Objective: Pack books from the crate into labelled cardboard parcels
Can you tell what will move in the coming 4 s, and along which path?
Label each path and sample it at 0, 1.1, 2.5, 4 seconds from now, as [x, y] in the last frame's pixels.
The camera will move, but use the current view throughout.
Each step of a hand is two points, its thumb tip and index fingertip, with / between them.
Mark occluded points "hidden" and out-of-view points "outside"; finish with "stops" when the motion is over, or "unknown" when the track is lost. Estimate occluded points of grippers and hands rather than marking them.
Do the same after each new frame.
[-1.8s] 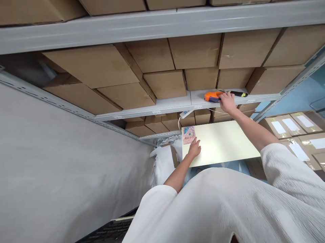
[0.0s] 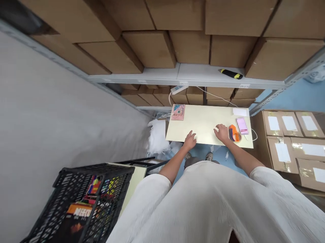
white foam wrapping sheet: [158, 137] [158, 137] [156, 137] [142, 136]
left hand: [196, 140]/[196, 134] [154, 146]/[154, 144] [158, 146]/[159, 145] [147, 131]/[148, 129]
right hand: [215, 129]/[216, 128] [157, 135]/[156, 136] [164, 141]/[165, 141] [146, 126]/[150, 126]

